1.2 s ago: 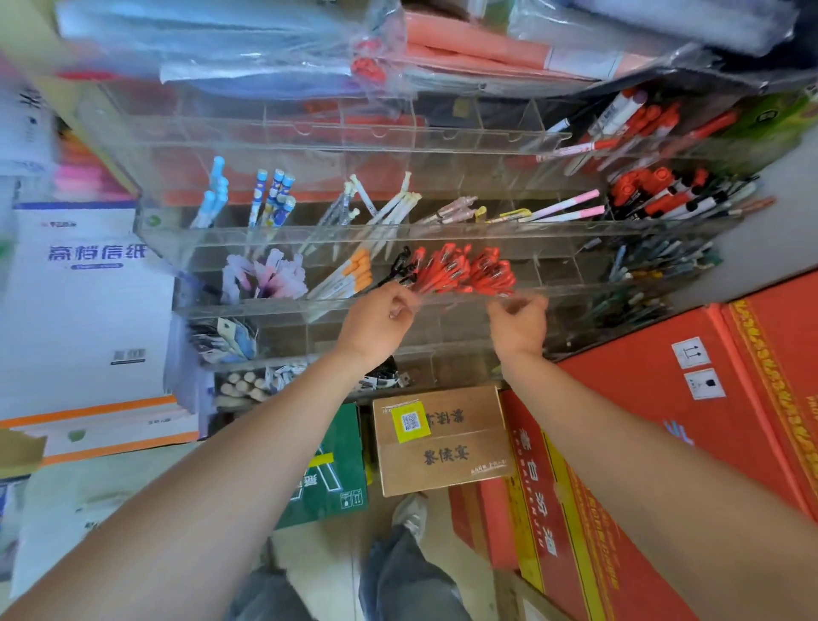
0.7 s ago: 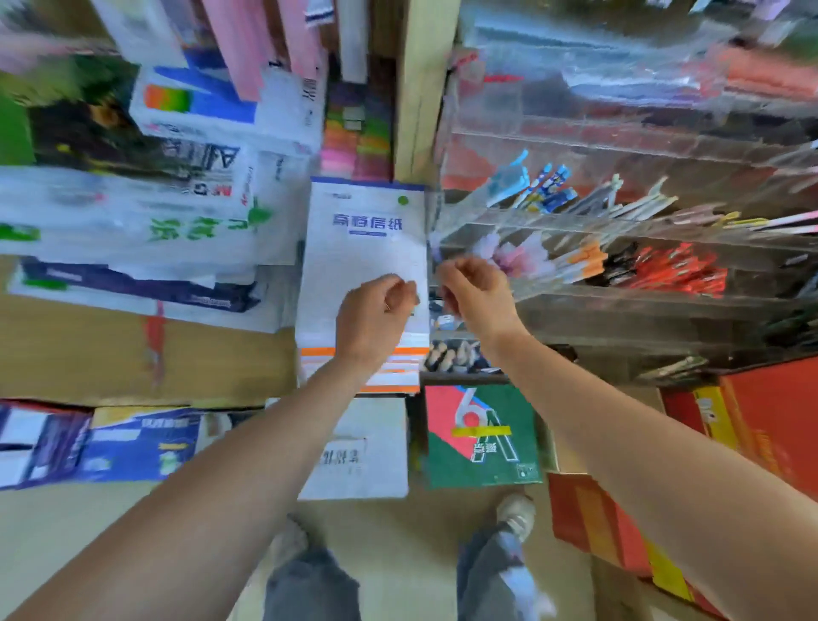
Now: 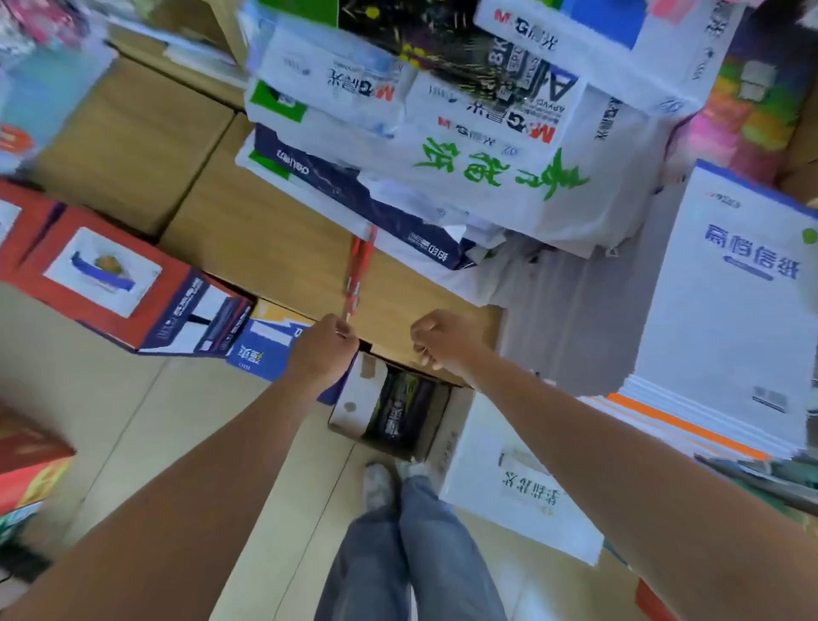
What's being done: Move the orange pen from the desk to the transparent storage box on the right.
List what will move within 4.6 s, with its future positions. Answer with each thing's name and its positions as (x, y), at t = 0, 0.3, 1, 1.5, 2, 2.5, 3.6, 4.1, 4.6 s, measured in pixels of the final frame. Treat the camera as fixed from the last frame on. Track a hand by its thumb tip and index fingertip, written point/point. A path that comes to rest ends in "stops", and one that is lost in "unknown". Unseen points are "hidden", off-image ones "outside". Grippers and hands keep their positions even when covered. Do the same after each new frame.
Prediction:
bunch of orange pens: (359, 271) (359, 271) (360, 265) (375, 280) (435, 263) (601, 286) outside outside outside
left hand: (351, 330)/(347, 331) (352, 309)/(345, 307) (355, 286)/(340, 275) (350, 300)/(346, 294) (392, 241)/(392, 262) (528, 220)/(554, 272) outside outside outside
right hand: (415, 331)/(414, 335) (397, 311)/(401, 313) (403, 307)/(402, 312) (368, 261)/(379, 275) (434, 249)/(442, 255) (598, 263)/(608, 291) outside outside outside

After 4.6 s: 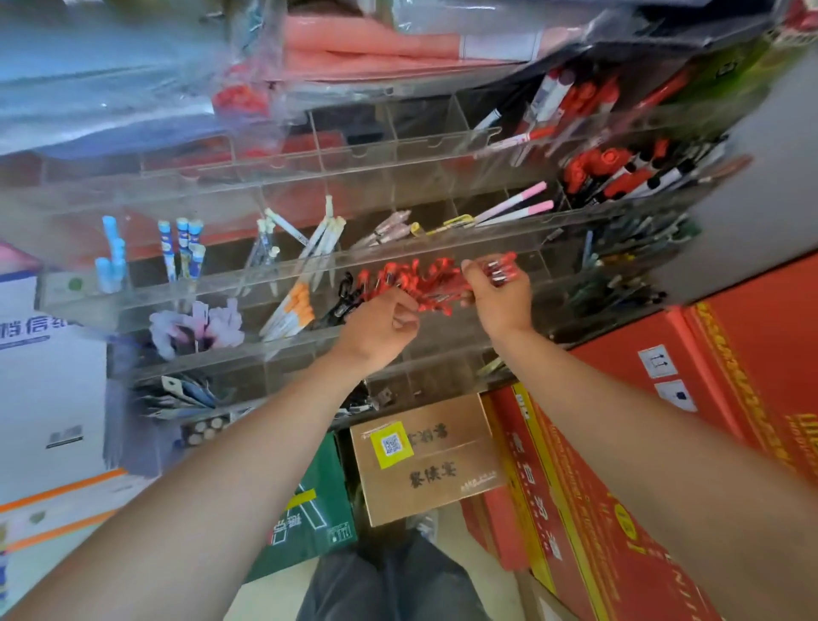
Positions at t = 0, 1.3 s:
left hand: (415, 323)/(417, 311) (432, 303)/(446, 294)

